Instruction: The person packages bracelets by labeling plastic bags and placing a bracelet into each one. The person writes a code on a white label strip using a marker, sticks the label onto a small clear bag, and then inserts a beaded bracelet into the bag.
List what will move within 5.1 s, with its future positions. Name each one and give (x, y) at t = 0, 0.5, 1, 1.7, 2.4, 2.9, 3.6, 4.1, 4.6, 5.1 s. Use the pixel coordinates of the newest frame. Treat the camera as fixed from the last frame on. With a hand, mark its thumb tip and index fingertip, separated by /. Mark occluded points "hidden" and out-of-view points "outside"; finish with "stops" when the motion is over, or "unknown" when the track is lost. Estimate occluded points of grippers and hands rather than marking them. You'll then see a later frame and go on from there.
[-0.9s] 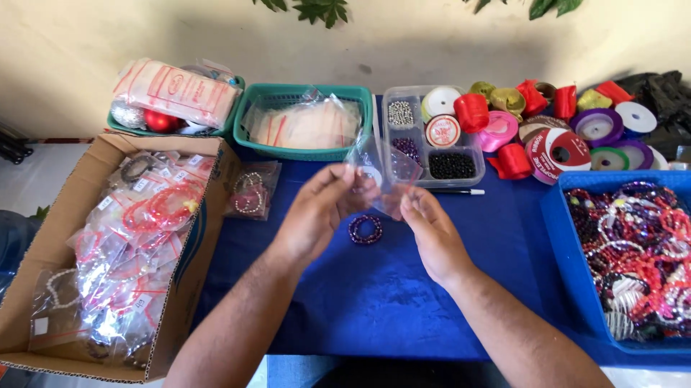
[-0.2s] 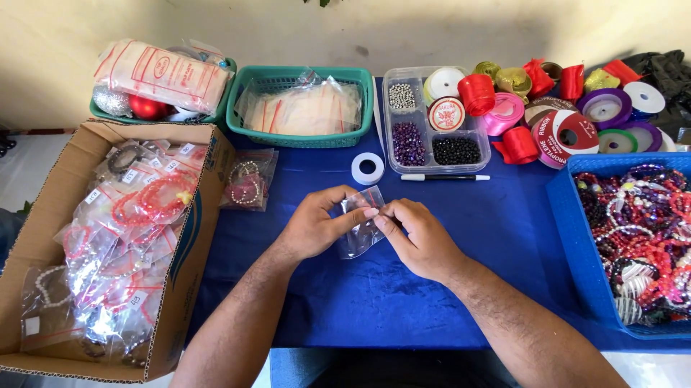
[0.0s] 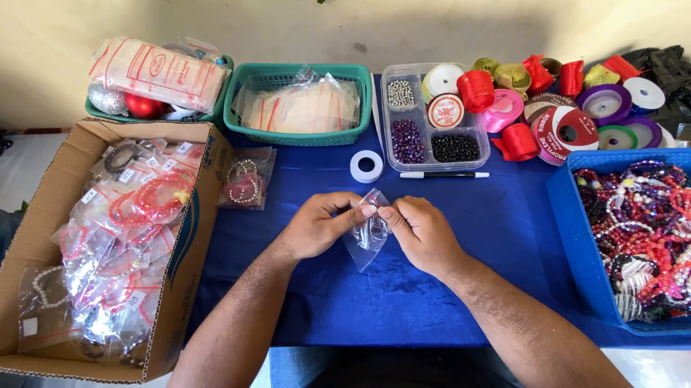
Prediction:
small clear zip bag: (365, 230) (365, 229) (367, 231) (359, 222) (357, 221) (360, 226) (365, 231) (369, 225) (371, 219) (378, 220)
purple beaded bracelet: (369, 232) (369, 232) (369, 232) hidden hidden (397, 190) (378, 216) (369, 228) (370, 231) (379, 233)
left hand: (368, 211)/(372, 215) (361, 197)/(375, 206) (361, 199)/(382, 212) (363, 203)/(371, 203) (361, 207)/(364, 197) (366, 212)/(367, 199) (373, 217)/(376, 206) (367, 203)/(370, 193) (367, 205)/(373, 196) (359, 192)/(369, 197)
right hand: (383, 213)/(398, 224) (380, 217)/(389, 218) (379, 215)/(395, 206) (386, 224)/(393, 217) (387, 210)/(391, 202) (408, 187)/(407, 183) (388, 207)/(394, 196) (387, 211)/(390, 193) (396, 198)/(398, 202) (400, 205)/(404, 206)

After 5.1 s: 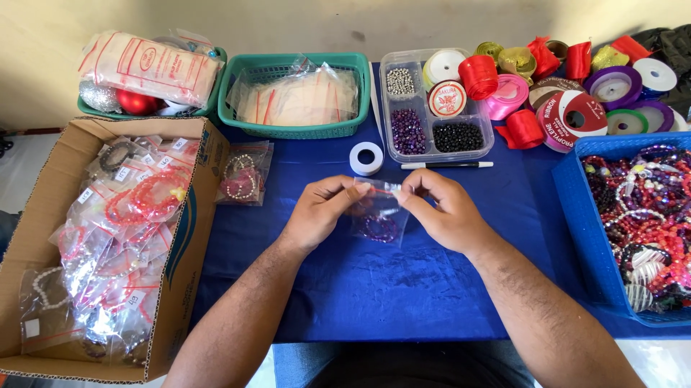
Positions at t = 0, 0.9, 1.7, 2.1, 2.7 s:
small clear zip bag: (379, 213) (386, 224) (369, 205) (308, 167) (234, 176)
purple beaded bracelet: (379, 227) (387, 239) (370, 223) (311, 192) (232, 189)
left hand: (358, 186)/(369, 191) (366, 193)/(373, 199) (344, 175)/(351, 183) (365, 202)/(371, 182) (386, 233)/(378, 209)
right hand: (401, 198)/(405, 199) (387, 203)/(391, 205) (384, 215)/(396, 169) (321, 174)/(325, 156) (235, 184)/(238, 163)

